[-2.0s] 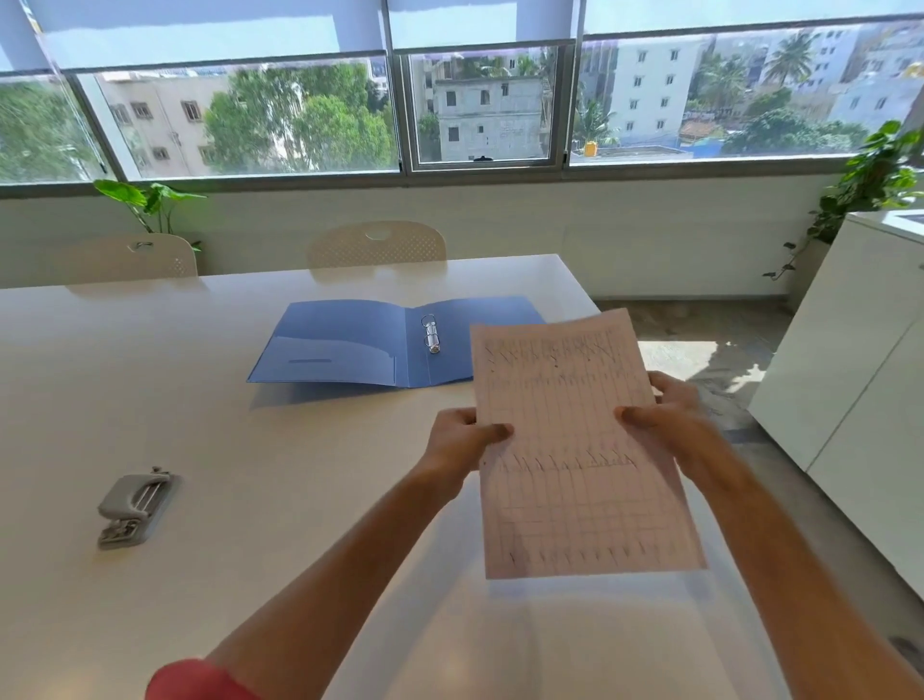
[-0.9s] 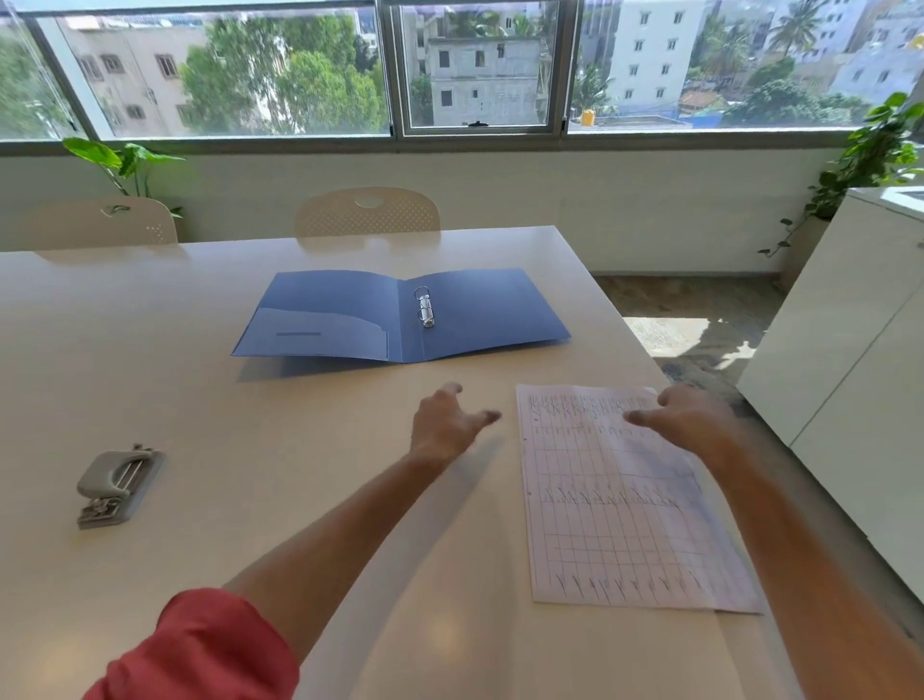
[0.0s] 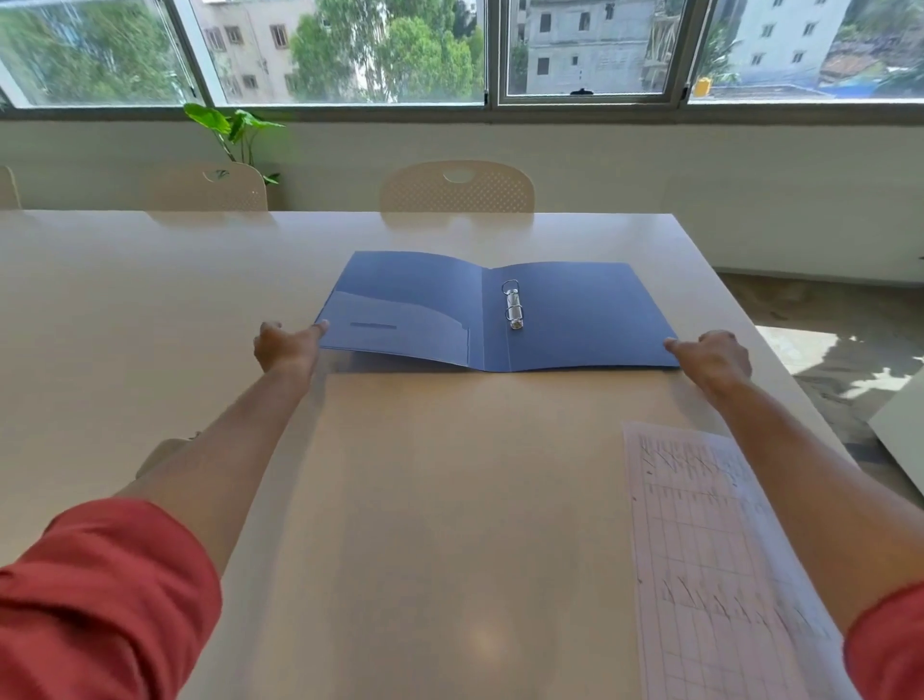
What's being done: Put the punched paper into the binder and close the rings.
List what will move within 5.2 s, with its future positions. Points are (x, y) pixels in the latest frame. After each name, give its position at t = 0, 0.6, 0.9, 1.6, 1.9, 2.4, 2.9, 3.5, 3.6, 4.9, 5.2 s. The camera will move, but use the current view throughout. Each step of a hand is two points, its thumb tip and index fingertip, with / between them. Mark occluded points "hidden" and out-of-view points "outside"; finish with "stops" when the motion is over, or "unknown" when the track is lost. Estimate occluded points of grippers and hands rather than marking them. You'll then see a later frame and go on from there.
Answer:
blue ring binder: (495, 315) (485, 317) (472, 329) (415, 437) (401, 502) (412, 507) stops
left hand: (326, 321)/(282, 329) (316, 331)/(311, 318) (296, 318)/(289, 300) (123, 477)/(102, 449) (85, 553)/(62, 527) (65, 585)/(39, 568) (403, 514)/(407, 490) (442, 494)/(452, 494) (440, 492)/(450, 493) (423, 487)/(428, 473) (459, 494)/(474, 472)
right hand: (667, 339)/(694, 357) (661, 333)/(667, 336) (669, 316)/(663, 324) (695, 428)/(680, 439) (694, 490)/(675, 502) (694, 541)/(697, 565) (526, 524)/(527, 475) (463, 490)/(455, 502) (465, 489)/(459, 500) (468, 482)/(465, 472) (615, 428)/(609, 415)

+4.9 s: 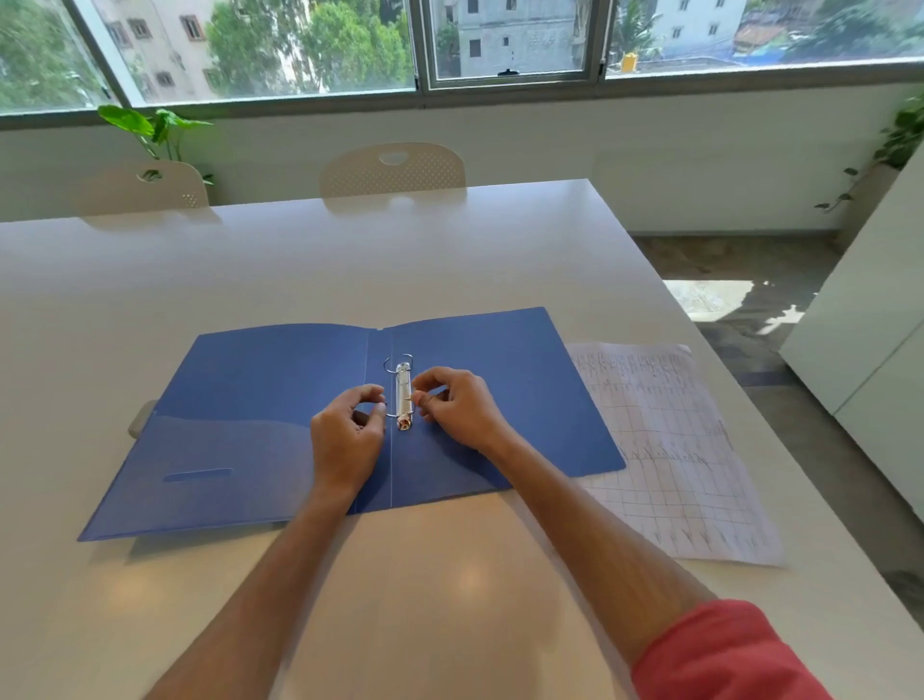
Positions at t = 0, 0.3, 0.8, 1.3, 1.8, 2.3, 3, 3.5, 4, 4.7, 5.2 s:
stack of punched printed sheets: (657, 445) (657, 445) (657, 445) (649, 445) (654, 441) (693, 430) (708, 353) (608, 340) (603, 329) (614, 306) (592, 326)
left hand: (380, 403)/(383, 392) (407, 397)/(417, 379) (604, 427)/(596, 391) (620, 452)/(604, 422) (614, 449)/(602, 427) (597, 412)/(584, 385) (570, 314)/(587, 322) (475, 278)/(499, 293) (500, 284)/(519, 290) (536, 309)/(547, 294) (519, 350)/(532, 345)
right hand: (416, 394)/(414, 388) (525, 337)/(522, 330) (650, 361)/(688, 338) (644, 365)/(672, 352) (667, 371)/(697, 337) (752, 351)/(748, 349) (826, 263)/(806, 275) (761, 265)/(719, 271) (756, 252)/(714, 256) (688, 311)/(698, 286) (630, 349)/(640, 334)

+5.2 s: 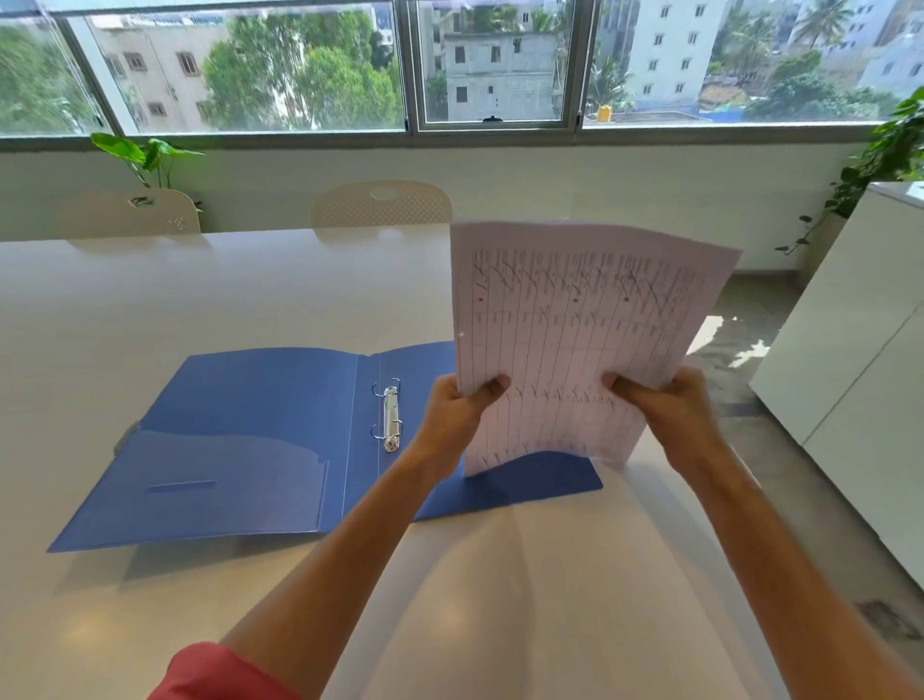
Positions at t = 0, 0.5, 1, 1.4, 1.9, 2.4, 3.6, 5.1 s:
stack of punched printed sheets: (570, 354) (510, 292) (549, 324) (534, 337) (544, 371) (558, 347) (545, 349) (461, 376)
left hand: (503, 374)/(514, 369) (487, 336)/(478, 338) (373, 306)/(389, 290) (429, 345)/(429, 327) (461, 397)/(454, 386) (462, 313)/(457, 328) (434, 360)/(448, 350) (380, 412)/(384, 407)
right hand: (604, 375)/(612, 361) (595, 363)/(593, 346) (641, 347)/(642, 329) (627, 349)/(628, 334) (607, 396)/(614, 380) (618, 317)/(644, 242) (593, 367)/(590, 370) (487, 334)/(486, 344)

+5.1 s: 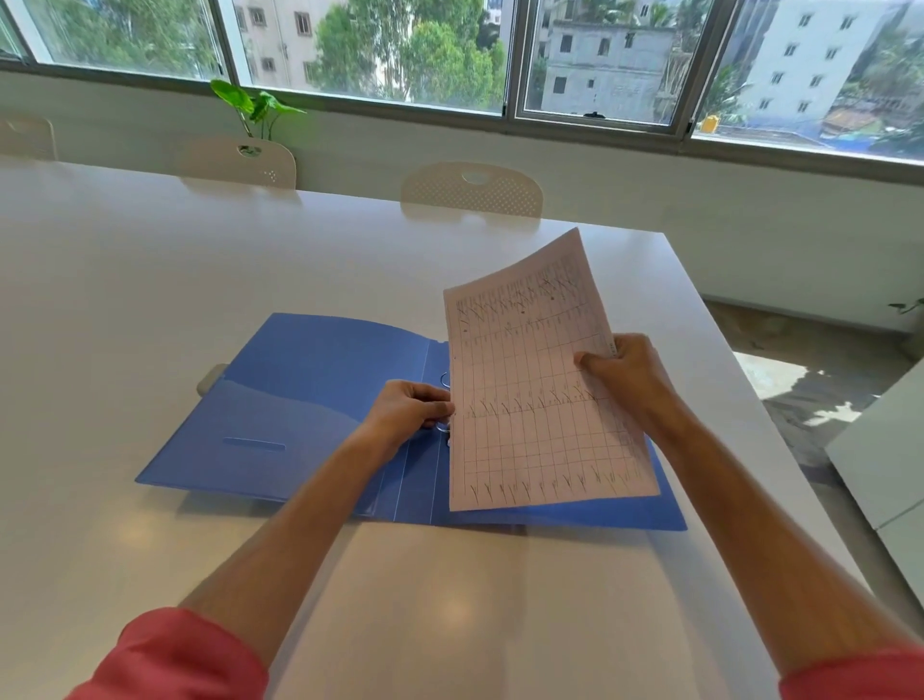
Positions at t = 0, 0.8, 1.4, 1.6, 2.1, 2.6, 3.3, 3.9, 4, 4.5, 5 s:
stack of punched printed sheets: (541, 387) (543, 396) (544, 400) (546, 398) (551, 402) (546, 393) (550, 395) (547, 388) (549, 389) (554, 405) (546, 425)
left hand: (448, 406)/(453, 401) (459, 402)/(462, 410) (456, 410)/(463, 410) (457, 410)/(462, 406) (455, 398)/(454, 386) (451, 368)/(456, 372) (458, 368)/(466, 372) (456, 372)/(461, 377) (455, 374)/(462, 378) (465, 375)/(467, 389) (466, 391)/(464, 387)
right hand: (580, 350)/(577, 359) (588, 367)/(587, 377) (589, 366)/(584, 374) (589, 365)/(586, 373) (593, 369)/(592, 377) (582, 359)/(582, 366) (588, 362)/(584, 369) (582, 349)/(579, 358) (582, 352)/(579, 358) (589, 376)/(587, 379) (595, 398)/(589, 407)

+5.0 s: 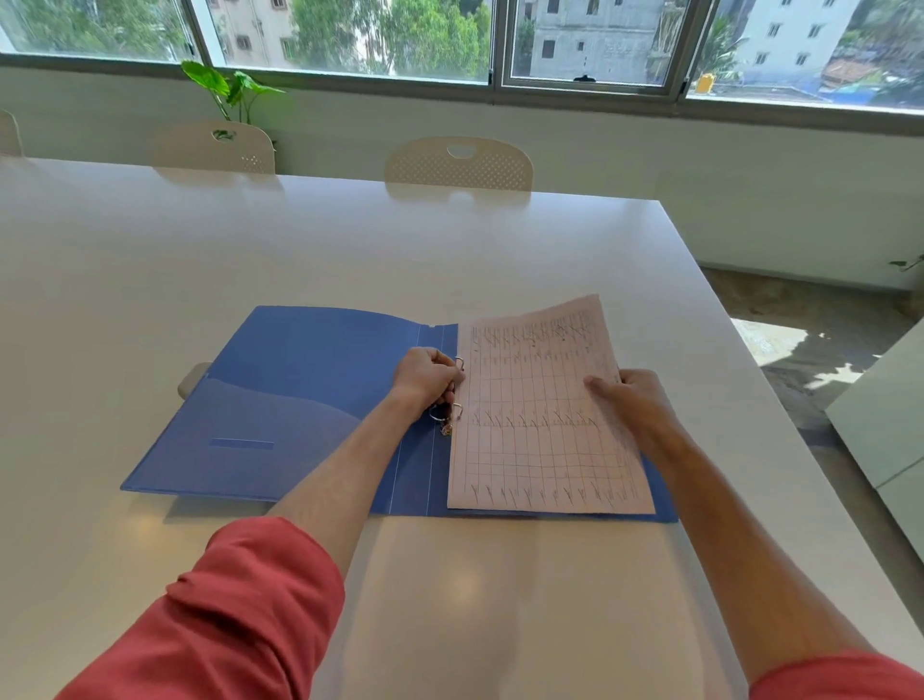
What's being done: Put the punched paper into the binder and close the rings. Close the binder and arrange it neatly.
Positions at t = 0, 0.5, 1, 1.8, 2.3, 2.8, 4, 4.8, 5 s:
left hand: (458, 377)/(456, 373) (452, 377)/(454, 370) (453, 373)/(451, 360) (422, 410)/(435, 412) (432, 406)/(435, 414) (433, 406)/(437, 415) (460, 459)/(452, 448) (461, 466)/(448, 464) (464, 464)/(450, 460)
right hand: (591, 378)/(585, 388) (601, 371)/(602, 397) (600, 383)/(613, 375) (463, 402)/(454, 413) (460, 408)/(458, 419) (454, 409)/(456, 420) (573, 486)/(631, 460) (573, 492)/(634, 469) (580, 491)/(648, 478)

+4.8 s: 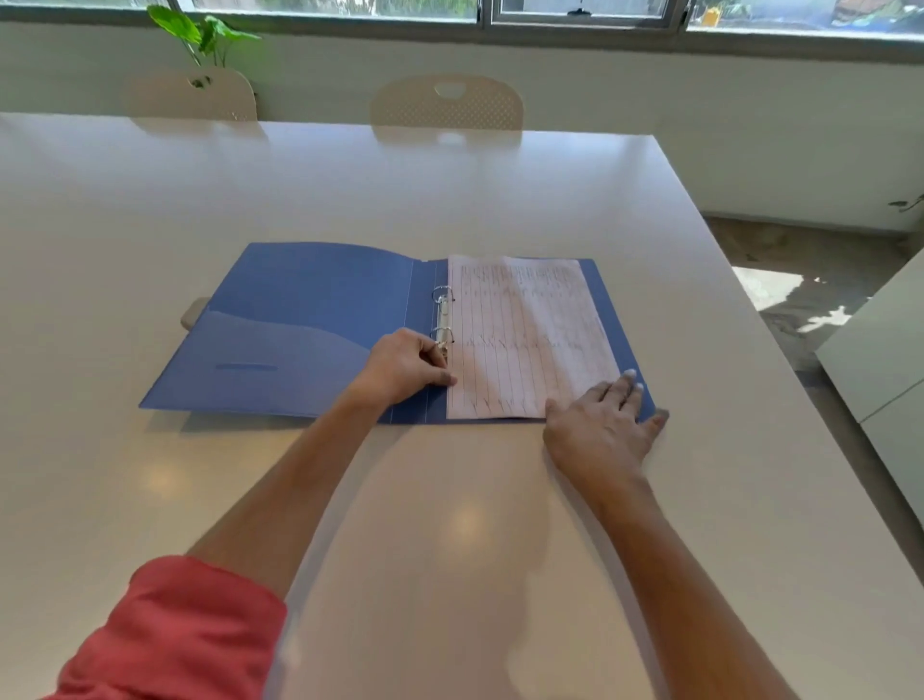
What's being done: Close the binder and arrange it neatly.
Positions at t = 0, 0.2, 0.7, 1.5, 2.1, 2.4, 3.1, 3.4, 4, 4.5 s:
stack of punched printed sheets: (527, 332) (527, 332) (527, 332) (523, 329) (484, 322) (469, 322) (472, 326) (474, 325) (466, 313) (471, 328)
left hand: (456, 382)/(443, 378) (458, 380)/(445, 377) (458, 382)/(448, 377) (457, 375)/(451, 373) (415, 312)/(413, 308) (379, 316)/(367, 291) (378, 317)/(365, 291) (375, 315)/(355, 277) (341, 266)/(373, 305) (345, 293)/(360, 309)
right hand: (561, 400)/(619, 379) (567, 399)/(632, 386) (564, 391)/(630, 373) (605, 372)/(609, 382) (358, 374)/(392, 360) (559, 363)/(622, 367) (595, 394)/(638, 395) (619, 383)/(624, 390) (351, 351)/(382, 371) (584, 375)/(645, 366)

